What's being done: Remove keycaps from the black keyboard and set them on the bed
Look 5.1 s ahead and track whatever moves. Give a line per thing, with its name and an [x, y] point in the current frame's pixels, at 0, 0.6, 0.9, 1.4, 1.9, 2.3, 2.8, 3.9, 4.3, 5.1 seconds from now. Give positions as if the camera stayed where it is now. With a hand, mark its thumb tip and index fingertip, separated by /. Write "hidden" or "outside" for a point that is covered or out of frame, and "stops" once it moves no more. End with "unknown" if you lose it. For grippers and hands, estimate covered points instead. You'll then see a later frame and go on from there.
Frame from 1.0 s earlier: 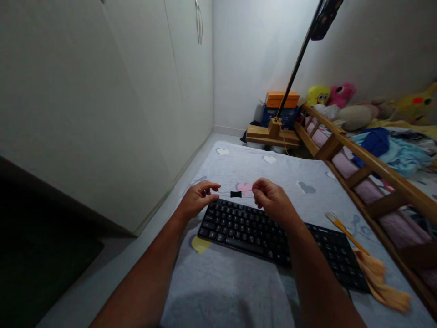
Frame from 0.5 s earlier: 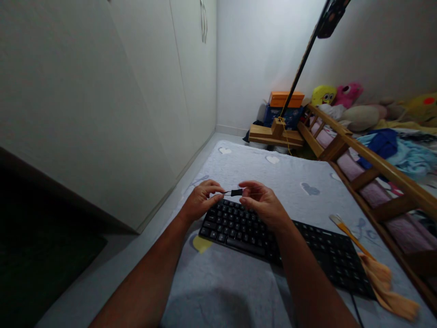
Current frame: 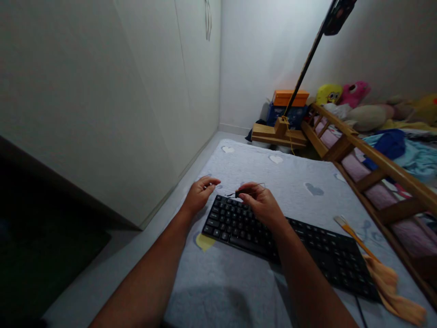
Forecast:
wire keycap puller with black handle: [242, 192] [234, 191] [233, 192] stops
left hand: [216, 187]/[221, 185] [216, 191]/[221, 189] [217, 191]/[221, 190] [217, 193]/[221, 191] [217, 194]/[221, 192] stops
right hand: [240, 195]/[238, 192] [229, 194]/[229, 192] [229, 195]/[228, 193] [228, 194]/[227, 193] [225, 197]/[226, 193] stops

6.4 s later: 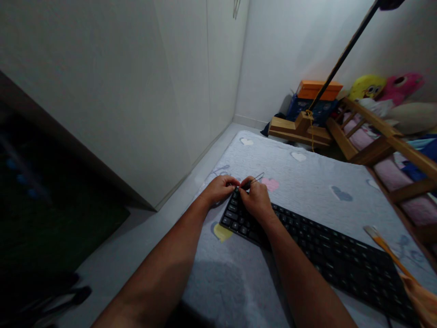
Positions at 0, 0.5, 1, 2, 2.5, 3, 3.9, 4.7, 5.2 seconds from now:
wire keycap puller with black handle: [248, 187] [249, 184] [251, 180] [252, 182] [262, 186] [264, 184] [260, 186] [282, 198] [288, 195]
small black keycap: [237, 190] [237, 190] [237, 190] [237, 190] [240, 190] [239, 189] [241, 189] [243, 177] [260, 171]
left hand: [234, 190]/[241, 187] [235, 190]/[241, 188] [235, 190]/[241, 187] [237, 192]/[243, 189] [238, 193]/[242, 190] [238, 193]/[240, 190] [240, 191]/[240, 188] [244, 179]/[245, 175] [257, 174]/[260, 171]
right hand: [242, 189]/[240, 188] [243, 187]/[243, 185] [244, 184]/[246, 186] [242, 184]/[241, 184] [247, 187]/[246, 190] [262, 173]/[253, 182] [249, 188]/[251, 183] [273, 199]/[272, 196] [279, 196]/[278, 193]

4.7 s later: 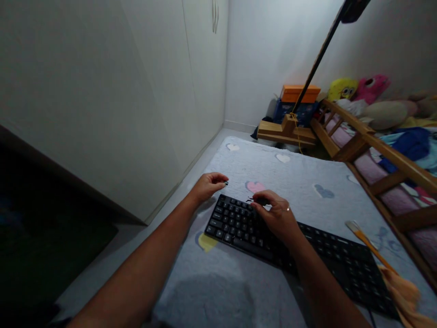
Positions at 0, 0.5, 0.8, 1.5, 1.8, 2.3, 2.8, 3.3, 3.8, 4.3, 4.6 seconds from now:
wire keycap puller with black handle: [262, 201] [268, 198] [269, 198] [269, 199] [270, 199] [271, 198] [271, 198] [271, 198] [271, 198] [268, 200] [267, 200]
small black keycap: [226, 183] [245, 176] [248, 171] [246, 167] [246, 168] stops
left hand: [227, 185]/[229, 181] [242, 178]/[245, 176] [245, 173]/[248, 171] [244, 171]/[247, 166] [245, 170]/[248, 168] [246, 172]/[248, 169] stops
right hand: [253, 203]/[253, 200] [260, 199]/[259, 197] [260, 200]/[259, 198] [261, 200]/[261, 198] [261, 200]/[261, 198] [262, 200]/[261, 197] [262, 199]/[261, 197] [262, 200]/[262, 197] [261, 200]/[261, 197] [258, 202]/[257, 199] [258, 202]/[257, 199]

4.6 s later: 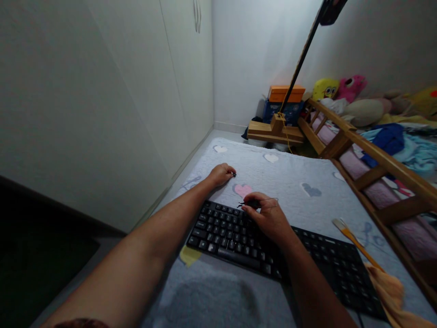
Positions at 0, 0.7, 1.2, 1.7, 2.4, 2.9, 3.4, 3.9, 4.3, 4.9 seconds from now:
wire keycap puller with black handle: [253, 204] [253, 203] [251, 203] [233, 204] [233, 203] [233, 201] [229, 201] [225, 199] stops
left hand: [232, 176]/[236, 175] [232, 176]/[235, 173] [227, 175]/[231, 170] [216, 186]/[221, 183] [216, 189]/[219, 186] stops
right hand: [244, 207]/[243, 204] [243, 207]/[242, 203] [242, 209]/[241, 204] [225, 208]/[224, 205] [226, 208]/[224, 205] [227, 205]/[222, 203] [224, 204]/[218, 205] [222, 203]/[215, 205] stops

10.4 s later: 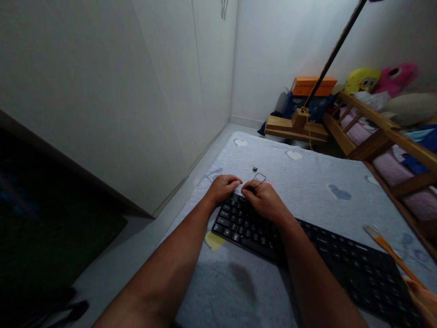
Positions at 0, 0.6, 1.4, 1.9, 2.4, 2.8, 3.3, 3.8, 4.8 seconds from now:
wire keycap puller with black handle: [251, 189] [255, 189] [256, 193] [257, 197] [258, 196] [255, 198] [254, 199] [256, 196] [257, 193]
right hand: [244, 191]/[239, 195] [249, 192]/[243, 195] [247, 199]/[247, 199] [249, 202]/[247, 200] [250, 200]/[247, 198] [249, 202]/[244, 200] [247, 202]/[244, 199] [247, 200]/[246, 199] [248, 198]/[246, 197]

